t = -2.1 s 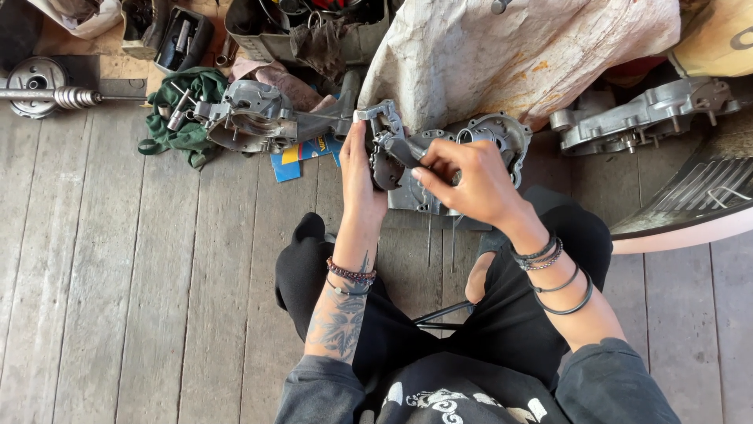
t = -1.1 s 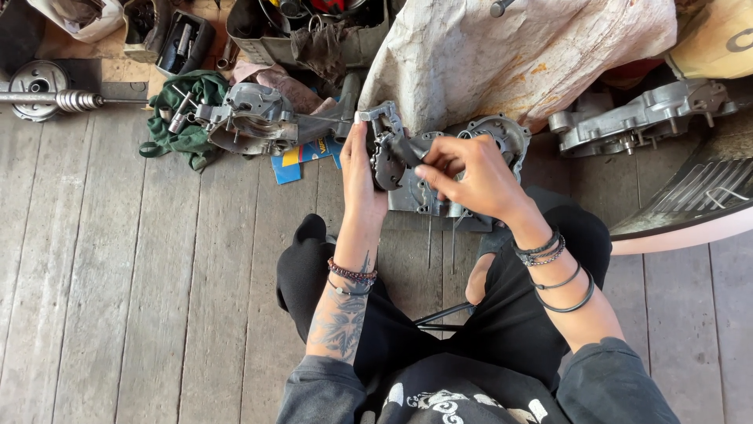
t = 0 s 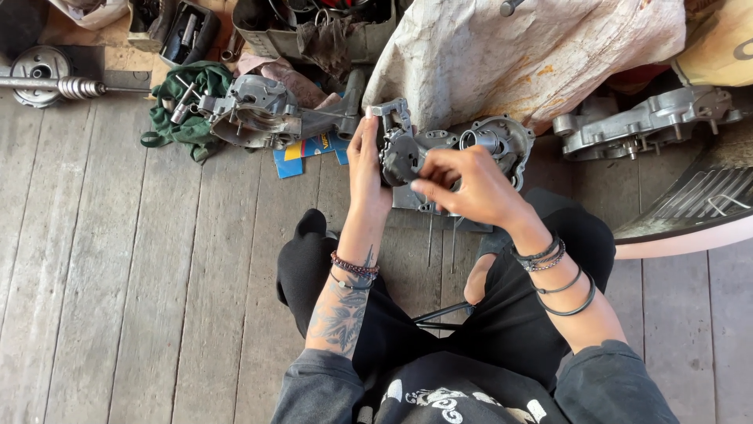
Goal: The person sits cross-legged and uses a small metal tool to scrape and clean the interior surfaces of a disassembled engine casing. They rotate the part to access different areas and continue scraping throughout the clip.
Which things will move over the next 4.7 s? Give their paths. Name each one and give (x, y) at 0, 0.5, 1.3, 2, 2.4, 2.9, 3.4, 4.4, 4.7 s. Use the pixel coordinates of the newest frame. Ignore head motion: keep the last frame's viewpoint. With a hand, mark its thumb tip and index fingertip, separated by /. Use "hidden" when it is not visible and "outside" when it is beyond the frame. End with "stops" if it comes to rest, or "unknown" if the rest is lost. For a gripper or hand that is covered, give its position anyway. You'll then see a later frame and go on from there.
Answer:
small metal engine casing with round sprocket: (395, 145) (396, 144) (391, 142) (383, 140) (384, 140) (383, 141) (379, 140) (400, 150) (403, 151)
small dark metal scraping tool: (414, 168) (414, 165) (408, 183) (413, 173) (469, 175) (422, 162) (419, 164) (424, 169) (424, 171)
left hand: (374, 112)/(380, 119) (368, 115)/(385, 120) (368, 115)/(385, 112) (356, 112)/(381, 109) (357, 114)/(384, 105) (354, 122)/(372, 114) (352, 118)/(372, 112) (381, 117)/(398, 117) (386, 114)/(403, 116)
right hand: (415, 189)/(421, 186) (415, 185)/(419, 183) (420, 191)/(425, 188) (425, 182)/(429, 182) (451, 172)/(454, 173) (431, 178)/(433, 179) (433, 179)/(434, 183) (428, 169)/(433, 164) (428, 171)/(436, 163)

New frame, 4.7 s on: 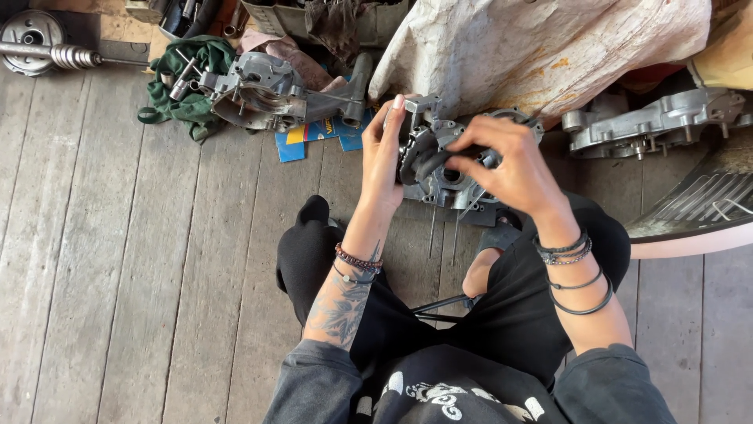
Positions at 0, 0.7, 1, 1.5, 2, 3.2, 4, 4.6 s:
small dark metal scraping tool: (438, 160) (429, 170) (433, 157) (422, 174) (434, 149) (424, 166) (434, 144) (432, 145)
left hand: (401, 99)/(417, 102) (408, 96)/(421, 97) (405, 97)/(418, 100) (399, 94)/(416, 99) (400, 98)/(418, 103) (390, 94)/(390, 103) (389, 98)/(403, 100) (392, 96)/(406, 98)
right hand: (442, 160)/(451, 152) (438, 171)/(445, 161) (441, 160)/(450, 153) (428, 179)/(436, 171) (446, 154)/(454, 147) (433, 178)/(438, 176) (439, 164)/(448, 161) (438, 164)/(448, 159)

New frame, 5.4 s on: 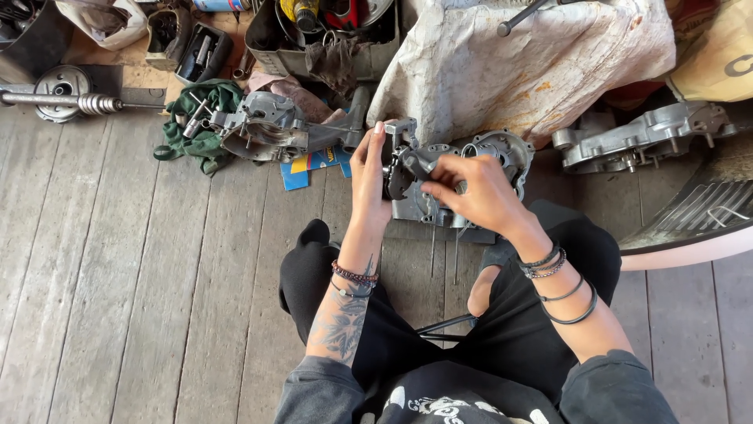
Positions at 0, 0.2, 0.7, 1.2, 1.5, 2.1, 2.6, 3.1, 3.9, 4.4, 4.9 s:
small dark metal scraping tool: (419, 168) (414, 186) (422, 167) (419, 175) (418, 173) (416, 188) (421, 171) (413, 183) (417, 169) (417, 168) (414, 184)
left hand: (382, 127)/(396, 127) (384, 124)/(398, 126) (383, 127)/(398, 132) (383, 129)/(399, 135) (384, 128)/(400, 134) (381, 128)/(396, 133) (370, 130)/(384, 129) (368, 131)/(381, 129) (361, 130)/(387, 129) stops
right hand: (424, 188)/(433, 183) (422, 198)/(427, 194) (423, 186)/(431, 184) (423, 193)/(429, 190) (424, 196)/(431, 191) (421, 206)/(428, 203) (426, 188)/(435, 184) (419, 204)/(425, 199) (421, 191)/(430, 190) (425, 192)/(431, 189) (422, 203)/(431, 202)

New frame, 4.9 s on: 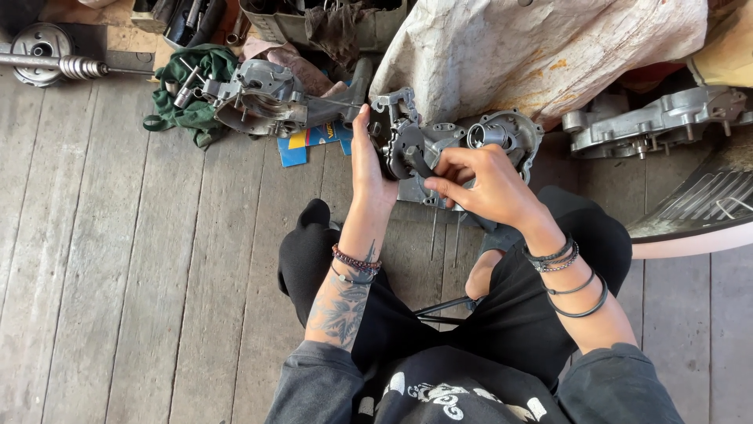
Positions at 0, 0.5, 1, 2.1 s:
small dark metal scraping tool: (421, 166) (423, 162) (426, 151) (437, 150)
left hand: (367, 106)/(392, 106) (371, 110)/(391, 108) (379, 109)/(397, 109) (383, 111)/(402, 112)
right hand: (429, 187)/(438, 186) (428, 182)/(437, 181) (433, 170)/(440, 171) (446, 168)/(450, 156)

